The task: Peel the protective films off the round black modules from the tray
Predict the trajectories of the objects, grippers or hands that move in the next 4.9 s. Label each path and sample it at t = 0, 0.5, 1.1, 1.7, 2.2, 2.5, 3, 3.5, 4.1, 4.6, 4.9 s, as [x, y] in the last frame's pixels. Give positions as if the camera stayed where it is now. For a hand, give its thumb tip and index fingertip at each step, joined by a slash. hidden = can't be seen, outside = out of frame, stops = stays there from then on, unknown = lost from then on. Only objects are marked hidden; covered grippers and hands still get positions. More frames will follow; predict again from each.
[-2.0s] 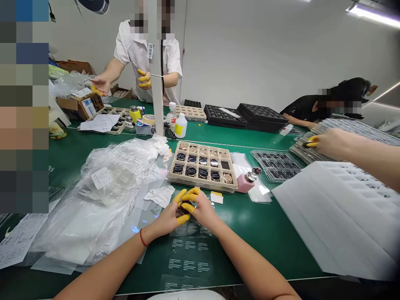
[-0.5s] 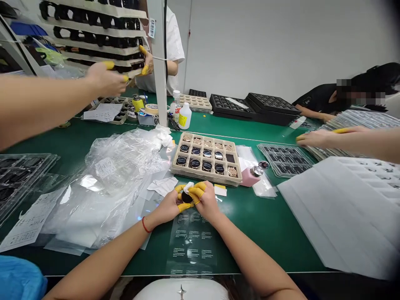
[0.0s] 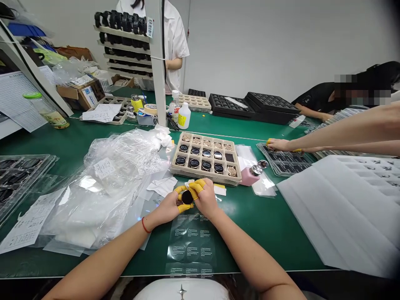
round black module: [187, 197] [185, 194] [176, 184] [178, 187] [179, 187] [182, 188] [186, 197] stops
small white wiping cloth: [189, 184] [198, 187] stops
small clear printed protective film: hidden hidden hidden [189, 198] [188, 197] [197, 185] [187, 198] stops
left hand: [193, 206]/[193, 191] [191, 202]/[189, 187] [185, 190]/[181, 183] [186, 194]/[182, 185] [185, 195]/[182, 181] [188, 197]/[185, 183] [191, 206]/[192, 189] stops
right hand: [192, 188]/[187, 186] [200, 186]/[196, 180] [192, 198]/[189, 190] [191, 197]/[190, 197] [191, 197]/[189, 198] [201, 187]/[201, 188] [191, 192]/[189, 191] [192, 192]/[191, 193] [193, 192]/[191, 192] [193, 192]/[192, 194] [201, 187]/[198, 184]

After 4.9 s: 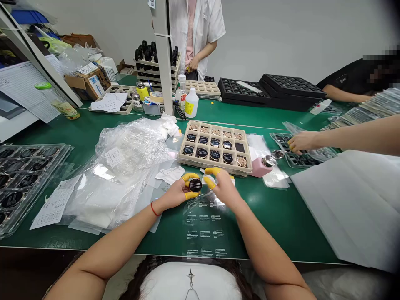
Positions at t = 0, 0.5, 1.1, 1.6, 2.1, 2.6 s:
small white card: [232, 181] [227, 180] [225, 177] [194, 184] [197, 179] [197, 174]
right hand: [209, 176]/[206, 174] [229, 185]/[230, 179] [227, 179]/[226, 177] [198, 186]/[196, 186] [201, 181]/[197, 180] [204, 177]/[197, 174]

